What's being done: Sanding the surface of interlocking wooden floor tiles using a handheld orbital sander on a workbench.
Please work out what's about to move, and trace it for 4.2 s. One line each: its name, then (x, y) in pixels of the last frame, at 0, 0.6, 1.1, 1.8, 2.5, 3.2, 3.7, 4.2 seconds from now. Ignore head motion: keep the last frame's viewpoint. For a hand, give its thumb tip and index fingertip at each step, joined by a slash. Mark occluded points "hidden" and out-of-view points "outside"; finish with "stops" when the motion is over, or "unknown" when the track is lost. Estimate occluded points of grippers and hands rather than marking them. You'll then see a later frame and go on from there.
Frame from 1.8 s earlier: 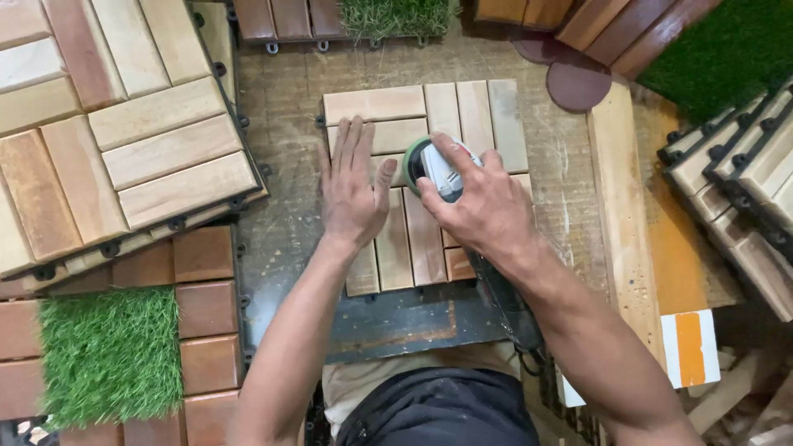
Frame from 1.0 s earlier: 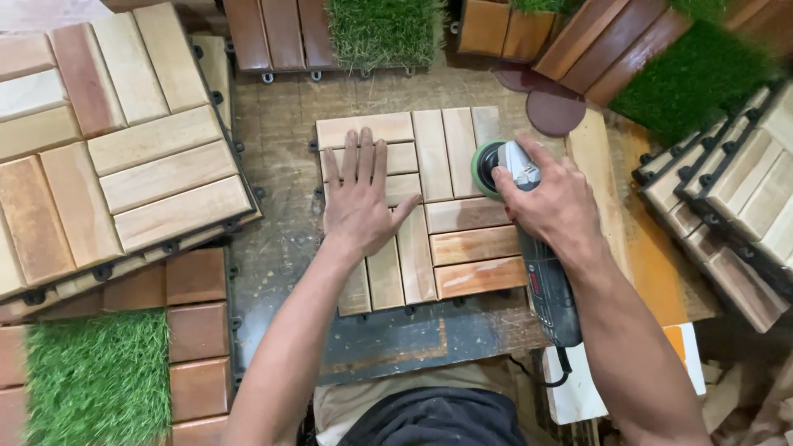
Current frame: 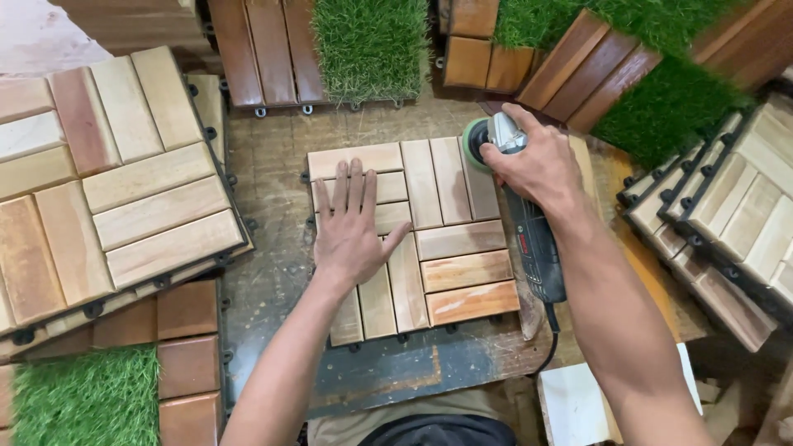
corded sander with green pad: (523, 208) (525, 200) (531, 222) (532, 252) (454, 205) (393, 213) (383, 214) (453, 197)
left hand: (413, 227)/(372, 173) (414, 226)/(373, 172) (415, 226)/(374, 174) (411, 218)/(372, 174) (388, 200)/(353, 172) (328, 195)/(302, 177) (319, 199)/(294, 177) (373, 197)/(337, 165)
right hand: (486, 150)/(507, 107) (489, 138)/(508, 98) (492, 164)/(511, 121) (488, 198)/(507, 155) (403, 146)/(423, 101) (330, 156)/(340, 112) (314, 166)/(328, 116) (399, 139)/(418, 97)

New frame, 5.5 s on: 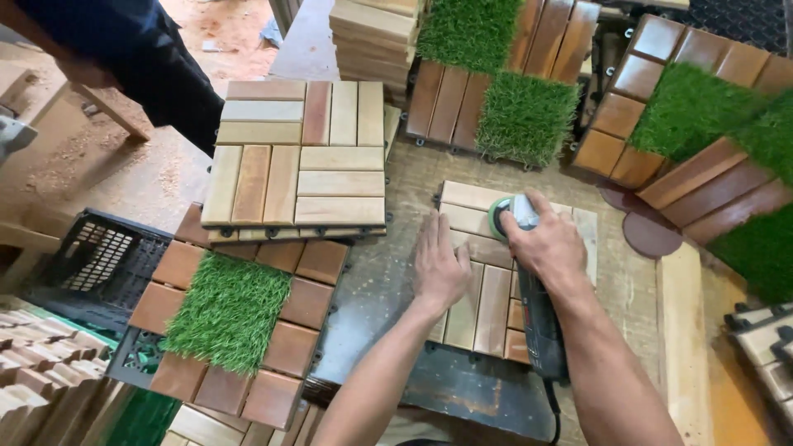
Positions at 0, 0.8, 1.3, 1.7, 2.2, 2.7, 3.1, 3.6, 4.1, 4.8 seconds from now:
corded sander with green pad: (533, 282) (530, 292) (600, 312) (607, 337) (524, 314) (488, 306) (491, 325) (487, 370) (495, 397) (531, 341)
left hand: (466, 249)/(445, 216) (451, 236)/(439, 219) (500, 255)/(472, 216) (514, 267)/(504, 227) (459, 228)/(454, 202) (423, 206)/(433, 192) (415, 200)/(438, 192) (417, 202)/(439, 196) (420, 205)/(441, 198) (437, 213)/(448, 200)
right hand: (500, 215)/(525, 194) (499, 225)/(519, 201) (579, 242)/(607, 223) (594, 259)/(621, 244) (499, 244)/(520, 222) (445, 246)/(466, 213) (446, 276)/(458, 236) (430, 331)/(433, 280) (440, 362)/(440, 309) (486, 301)/(496, 257)

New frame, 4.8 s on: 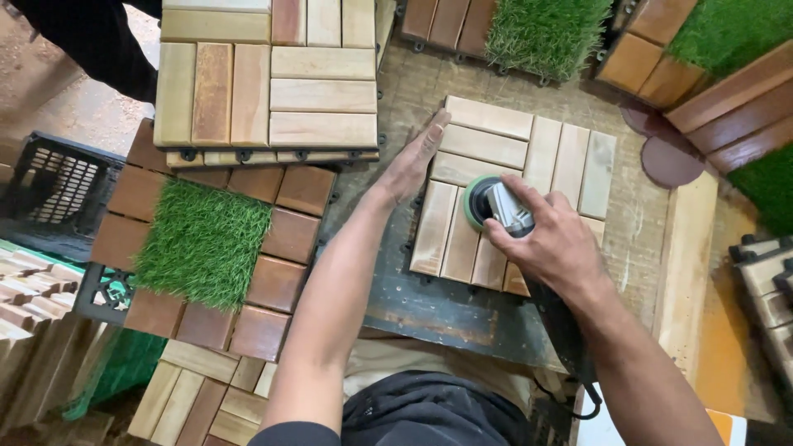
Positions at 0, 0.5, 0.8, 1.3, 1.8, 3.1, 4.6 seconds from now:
corded sander with green pad: (537, 273) (565, 263) (551, 304) (616, 336) (616, 300) (615, 365) (635, 320)
left hand: (439, 129)/(451, 115) (449, 138)/(454, 119) (462, 152)/(459, 128) (500, 183)/(460, 132) (502, 187)/(464, 133) (498, 192)/(474, 142) (512, 191)/(478, 143)
right hand: (491, 230)/(505, 182) (521, 216)/(540, 168) (500, 260)/(513, 208) (574, 281)/(599, 234) (580, 231)/(612, 194) (596, 298)/(636, 269) (608, 255)/(651, 222)

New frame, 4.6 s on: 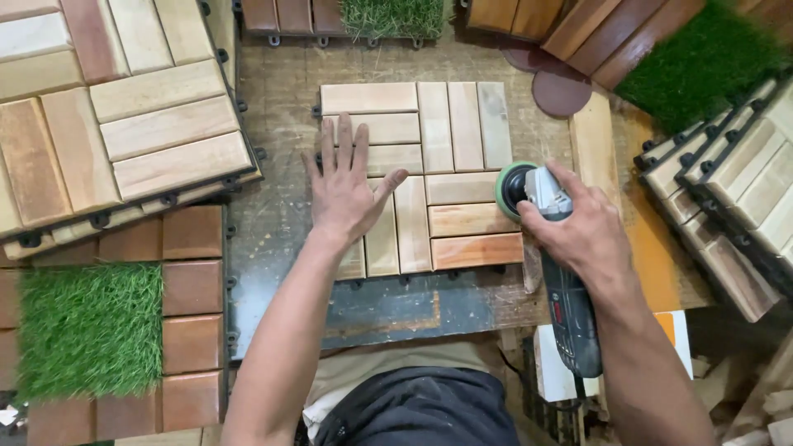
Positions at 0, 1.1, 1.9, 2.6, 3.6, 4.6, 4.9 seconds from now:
corded sander with green pad: (559, 265) (515, 211) (536, 158) (489, 149) (495, 218) (516, 150) (523, 165)
right hand: (518, 210)/(551, 164) (473, 140)/(498, 102) (506, 84)/(535, 51) (442, 76)/(467, 36) (442, 176)/(458, 121) (474, 85)/(503, 40) (479, 104)/(505, 58)

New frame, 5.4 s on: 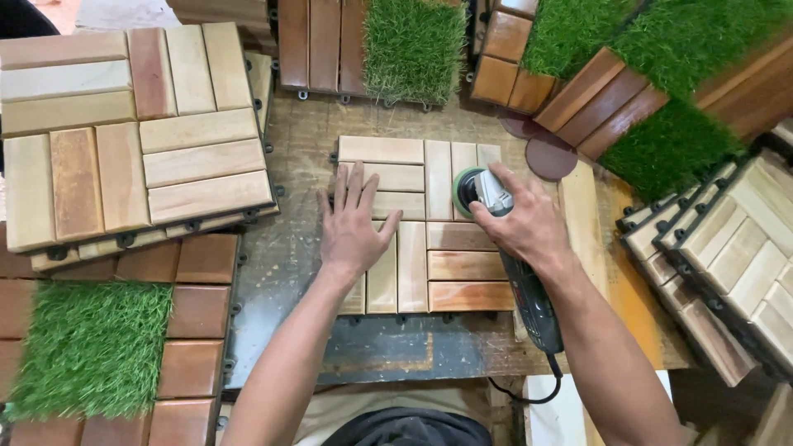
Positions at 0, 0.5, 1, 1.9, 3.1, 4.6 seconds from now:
corded sander with green pad: (512, 258) (532, 270) (531, 230) (530, 203) (487, 198) (483, 205)
right hand: (471, 208)/(490, 166) (491, 216)/(511, 179) (500, 169)/(523, 138) (506, 141)/(530, 114) (452, 136)/(472, 102) (440, 154)/(460, 112)

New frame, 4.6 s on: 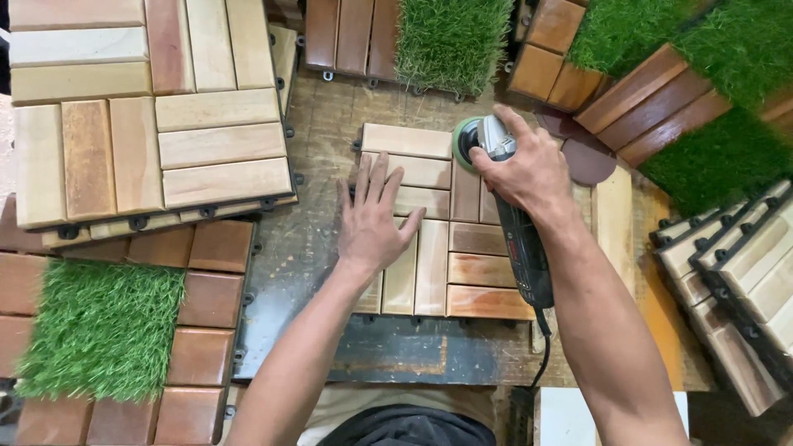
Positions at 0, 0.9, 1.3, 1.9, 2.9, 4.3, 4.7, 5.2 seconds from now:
corded sander with green pad: (514, 211) (514, 237) (510, 256) (512, 284) (537, 247) (571, 249) (570, 284) (567, 304)
right hand: (474, 151)/(498, 107) (473, 175)/(491, 137) (467, 205)/(487, 160) (466, 236)/(483, 189) (499, 186)/(522, 147) (539, 187)/(566, 148) (538, 227)/(566, 188) (538, 245)/(566, 206)

